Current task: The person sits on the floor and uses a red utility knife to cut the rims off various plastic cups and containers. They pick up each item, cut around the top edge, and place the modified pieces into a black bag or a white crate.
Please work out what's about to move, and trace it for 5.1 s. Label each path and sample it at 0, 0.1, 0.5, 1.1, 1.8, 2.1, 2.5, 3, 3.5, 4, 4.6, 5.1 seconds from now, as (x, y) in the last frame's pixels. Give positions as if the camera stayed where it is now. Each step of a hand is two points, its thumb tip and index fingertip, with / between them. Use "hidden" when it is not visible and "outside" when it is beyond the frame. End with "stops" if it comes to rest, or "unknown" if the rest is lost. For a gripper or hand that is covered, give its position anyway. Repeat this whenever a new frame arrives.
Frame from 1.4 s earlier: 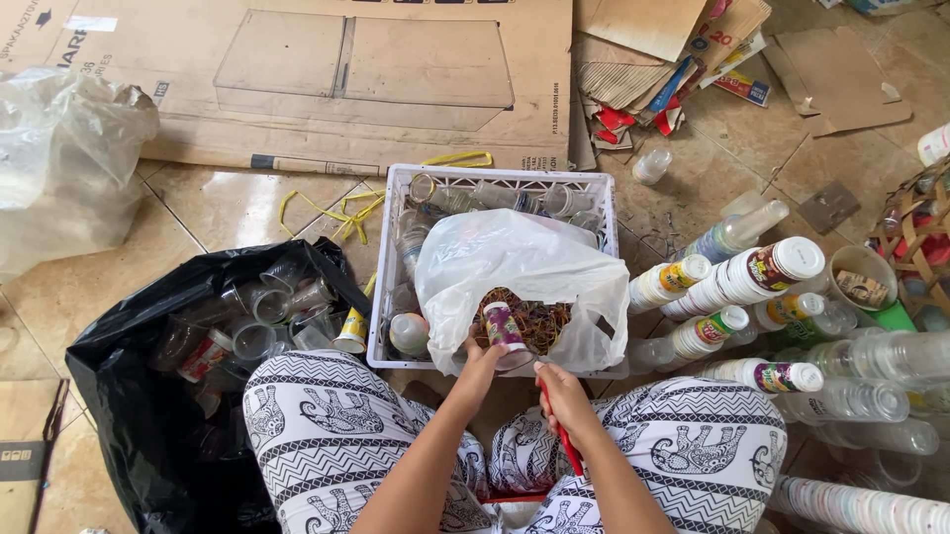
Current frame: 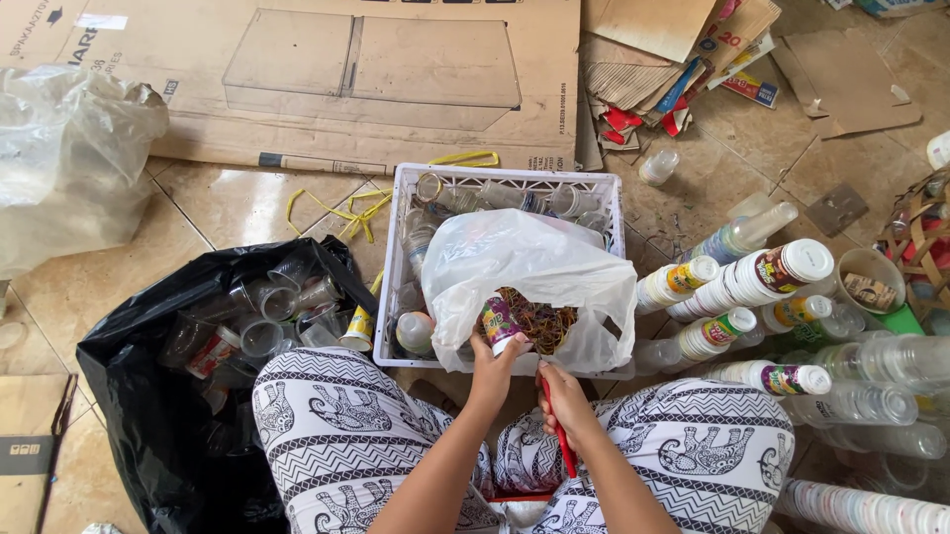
red utility knife: (554, 415) (556, 415) (556, 415) (556, 416) (556, 419) (558, 417) (560, 416) (557, 418) (564, 416) (557, 387) (569, 373) (547, 376)
white cup with purple label: (502, 325) (507, 327) (507, 330) (505, 327) (508, 331) (514, 335) (512, 326) (507, 323) (500, 323) (515, 333) (505, 327) (524, 363)
left hand: (518, 338)/(487, 316) (523, 345)/(490, 319) (521, 342)/(488, 324) (524, 346)/(487, 315) (532, 350)/(491, 321) (510, 351)/(496, 323) (523, 349)/(489, 313) (523, 347)/(492, 311) (511, 342)/(483, 320) (515, 334)/(493, 319) (513, 332)/(487, 314) (518, 340)/(513, 339)
right hand: (545, 362)/(534, 383) (548, 361)/(535, 380) (548, 362)/(533, 367) (544, 367)/(532, 382) (545, 364)/(535, 385) (546, 364)/(536, 369) (550, 364)/(536, 378) (548, 365)/(534, 371) (554, 357)/(545, 379) (534, 368)/(538, 358) (548, 352)/(566, 333) (556, 348)/(543, 368)

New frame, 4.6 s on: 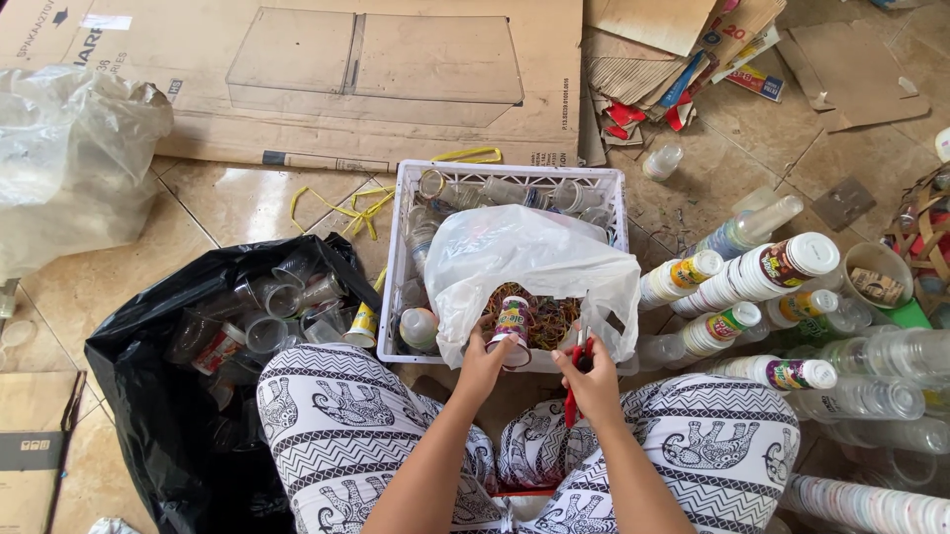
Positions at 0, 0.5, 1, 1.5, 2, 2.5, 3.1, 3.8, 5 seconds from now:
red utility knife: (574, 374) (552, 377) (548, 378) (557, 392) (561, 394) (564, 396) (567, 397) (572, 399) (577, 399)
white cup with purple label: (511, 328) (530, 364) (529, 361) (520, 318) (516, 317) (519, 318) (522, 323) (527, 328) (527, 343)
left hand: (519, 333)/(493, 314) (524, 341)/(518, 339) (518, 338)/(519, 337) (520, 335)/(496, 319) (523, 340)/(493, 315) (534, 343)/(488, 319) (544, 347)/(498, 320) (558, 355)/(499, 324) (506, 321)/(533, 349)
right hand: (554, 353)/(572, 334) (561, 349)/(548, 369) (556, 351)/(546, 357) (552, 354)/(540, 367) (556, 353)/(544, 370) (557, 353)/(548, 366) (559, 353)/(550, 366) (572, 342)/(558, 358) (555, 352)/(559, 352)

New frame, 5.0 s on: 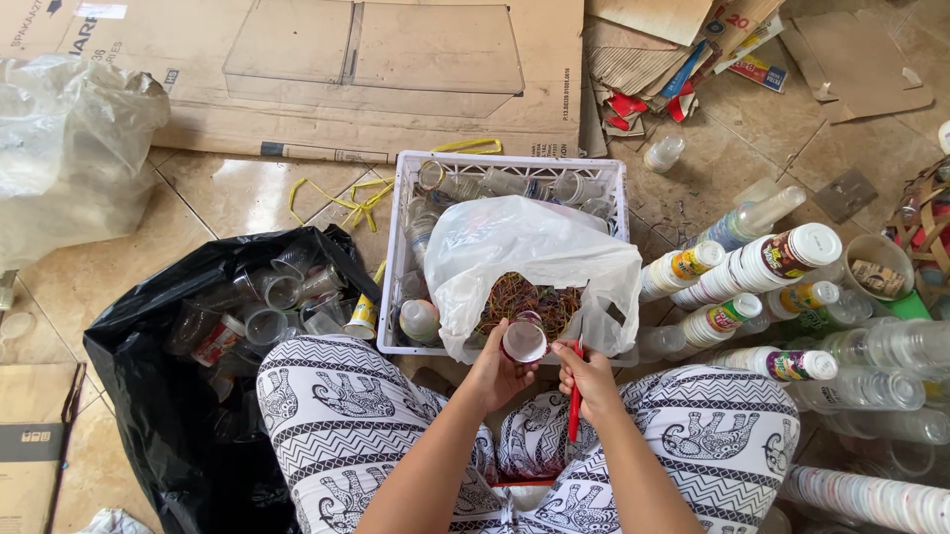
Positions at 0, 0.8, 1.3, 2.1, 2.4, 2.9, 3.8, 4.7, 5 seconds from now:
red utility knife: (574, 393) (574, 389) (587, 379) (581, 363) (579, 364) (568, 362) (562, 366) (728, 328) (751, 288)
white cup with purple label: (524, 337) (535, 330) (540, 335) (518, 341) (516, 340) (517, 336) (506, 329) (675, 270) (722, 272)
left hand: (502, 315)/(530, 343) (518, 322)/(511, 328) (532, 368)/(529, 302) (526, 355)/(527, 317) (522, 342)/(523, 315) (528, 340)/(519, 312) (518, 337)/(505, 309) (442, 377)/(431, 327) (341, 392)/(316, 362)
right hand: (552, 346)/(556, 346) (544, 347)/(555, 358) (558, 348)/(570, 352) (548, 348)/(569, 369) (547, 347)/(565, 372) (537, 345)/(558, 376) (536, 349)/(544, 380) (694, 306)/(725, 293) (722, 274)/(747, 263)

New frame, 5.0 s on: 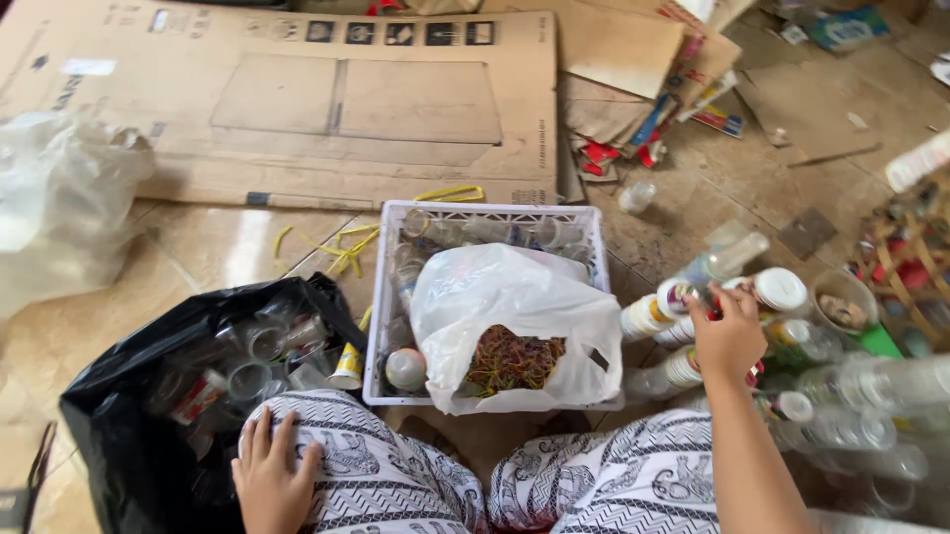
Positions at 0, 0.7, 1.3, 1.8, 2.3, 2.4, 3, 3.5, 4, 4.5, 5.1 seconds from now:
red utility knife: (715, 311) (572, 372) (463, 418) (471, 413) (466, 409) (464, 404) (495, 442) (511, 446) (520, 444) (519, 442) (512, 442)
white cup with purple label: (687, 298) (668, 307) stops
clear plastic cup: hidden (266, 475) (266, 475) (281, 467) (211, 461) (194, 445) (379, 433) (410, 442) (430, 443) (425, 444) (380, 496)
left hand: (317, 445)/(290, 414) outside (297, 500)/(277, 499) (296, 485)/(297, 488) (262, 482)/(269, 481) (262, 471)/(265, 472) (389, 471)/(367, 437) (407, 485)/(386, 415) (423, 485)/(410, 424) (439, 485)/(418, 423) (440, 509)/(420, 443)
right hand: (688, 299)/(709, 288) (578, 329)/(581, 348) (450, 423)/(442, 407) (455, 418)/(451, 406) (449, 414)/(444, 407) (448, 406)/(444, 402) (465, 406)/(463, 391) (483, 414)/(477, 400) (495, 413)/(486, 401) (490, 397)/(477, 392) (497, 408)/(486, 406)

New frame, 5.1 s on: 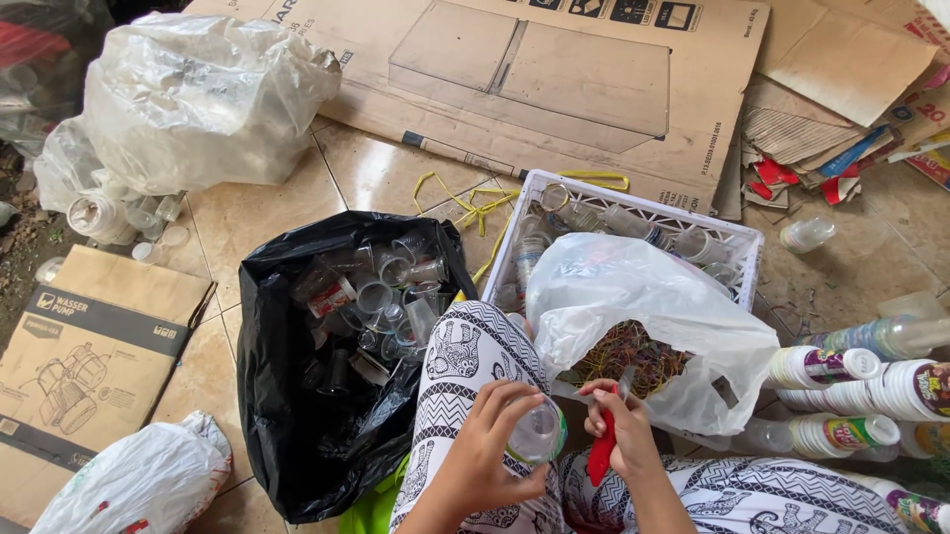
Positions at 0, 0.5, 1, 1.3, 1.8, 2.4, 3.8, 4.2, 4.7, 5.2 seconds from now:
red utility knife: (606, 433) (617, 452) (613, 449) (614, 445) (609, 447) (621, 474) (603, 446) (597, 440) (591, 442) (580, 432)
clear plastic cup: (536, 429) (559, 448) (557, 462) (561, 464) (567, 459) (551, 433) (557, 432) (549, 437) (542, 437) (542, 432)
left hand: (543, 466)/(544, 398) (587, 494)/(560, 399) (557, 473)/(568, 431) (568, 480)/(572, 429) (566, 480)/(574, 430) (559, 459)/(551, 408) (562, 459)/(536, 438) (556, 469)/(529, 445) (549, 467)/(527, 436) (550, 458)/(521, 438)
right hand: (599, 395)/(588, 390) (592, 438)/(589, 422) (579, 448)/(577, 433) (579, 445)/(582, 438) (583, 448)/(583, 434) (585, 482)/(578, 465) (588, 444)/(579, 429) (574, 434)/(566, 435) (563, 438)/(560, 447) (564, 426)/(559, 433)

